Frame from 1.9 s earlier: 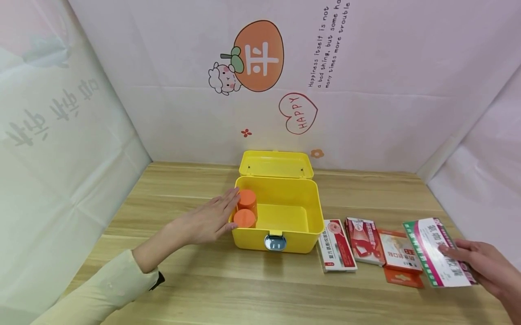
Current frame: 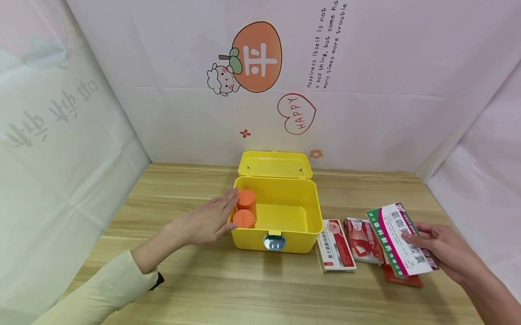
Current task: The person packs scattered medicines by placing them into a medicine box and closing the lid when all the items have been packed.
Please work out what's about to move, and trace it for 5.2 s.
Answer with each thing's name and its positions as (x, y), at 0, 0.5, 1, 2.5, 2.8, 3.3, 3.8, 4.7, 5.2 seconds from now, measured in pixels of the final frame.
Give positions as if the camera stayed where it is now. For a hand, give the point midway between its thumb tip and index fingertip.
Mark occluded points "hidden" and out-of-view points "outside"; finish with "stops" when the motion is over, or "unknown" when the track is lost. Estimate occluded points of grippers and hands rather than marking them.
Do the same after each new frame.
white, green and magenta medicine box: (401, 240) (391, 237) (380, 233) (355, 227) (352, 225) (343, 219) (336, 214) (321, 206) (312, 202)
right hand: (405, 233) (395, 228) (385, 226) (359, 217) (355, 214) (346, 209) (338, 203) (322, 196) (315, 194)

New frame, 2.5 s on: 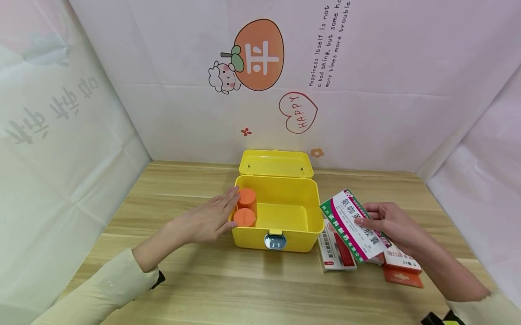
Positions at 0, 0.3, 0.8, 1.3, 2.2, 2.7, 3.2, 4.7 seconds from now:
white, green and magenta medicine box: (356, 227) (352, 224) (344, 219) (337, 214) (322, 206) (313, 202) (304, 197) (292, 201)
right hand: (360, 216) (356, 214) (347, 209) (339, 203) (324, 195) (317, 193) (308, 188) (295, 192)

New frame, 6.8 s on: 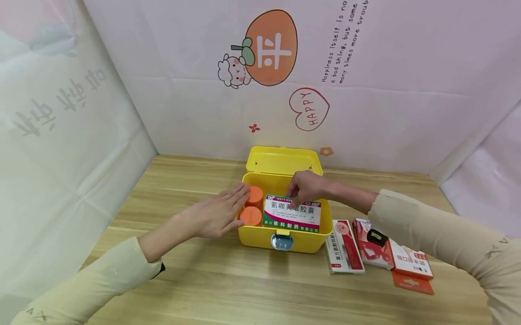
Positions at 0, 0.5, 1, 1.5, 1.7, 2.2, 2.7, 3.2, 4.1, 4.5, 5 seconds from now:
white, green and magenta medicine box: (292, 213) (291, 215) (290, 217) (290, 218) (289, 218) (289, 222) stops
right hand: (292, 205) (291, 207) (290, 209) (289, 211) (289, 212) (290, 216) (290, 221) (291, 220) (300, 205) (307, 206) (321, 209)

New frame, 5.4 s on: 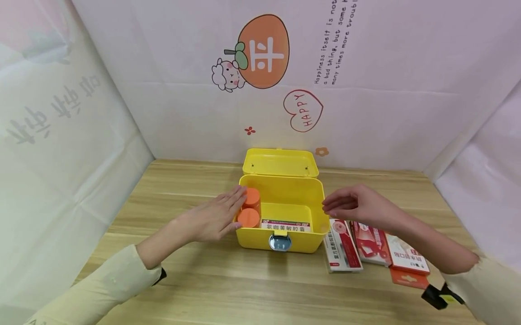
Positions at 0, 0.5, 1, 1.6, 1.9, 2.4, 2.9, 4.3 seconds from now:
right hand: (331, 211) (346, 217) (362, 223) (375, 231) (384, 234) (410, 234) (417, 244) (410, 243)

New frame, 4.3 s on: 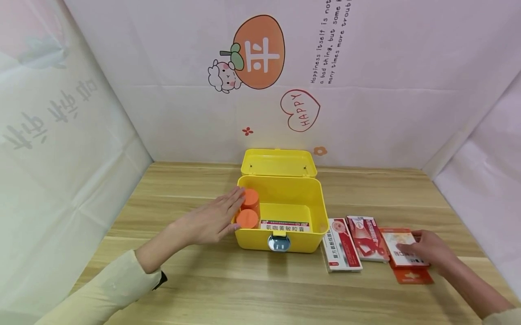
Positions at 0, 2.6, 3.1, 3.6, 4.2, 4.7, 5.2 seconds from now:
orange and white bandage box: (405, 254) (415, 246) (406, 242) (397, 239) (384, 234) (372, 232) (362, 228)
right hand: (410, 241) (422, 232) (412, 228) (401, 225) (387, 219) (376, 217) (365, 210)

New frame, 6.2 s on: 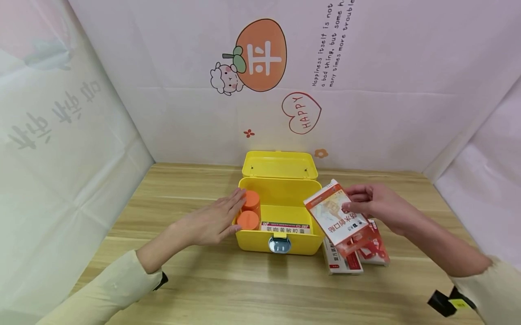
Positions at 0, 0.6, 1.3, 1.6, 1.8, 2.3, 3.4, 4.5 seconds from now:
orange and white bandage box: (339, 218) (328, 210) (314, 199) (309, 198) (306, 198) (297, 205) (290, 220) (286, 224)
right hand: (345, 199) (333, 192) (317, 184) (312, 184) (307, 184) (297, 191) (286, 212) (288, 206)

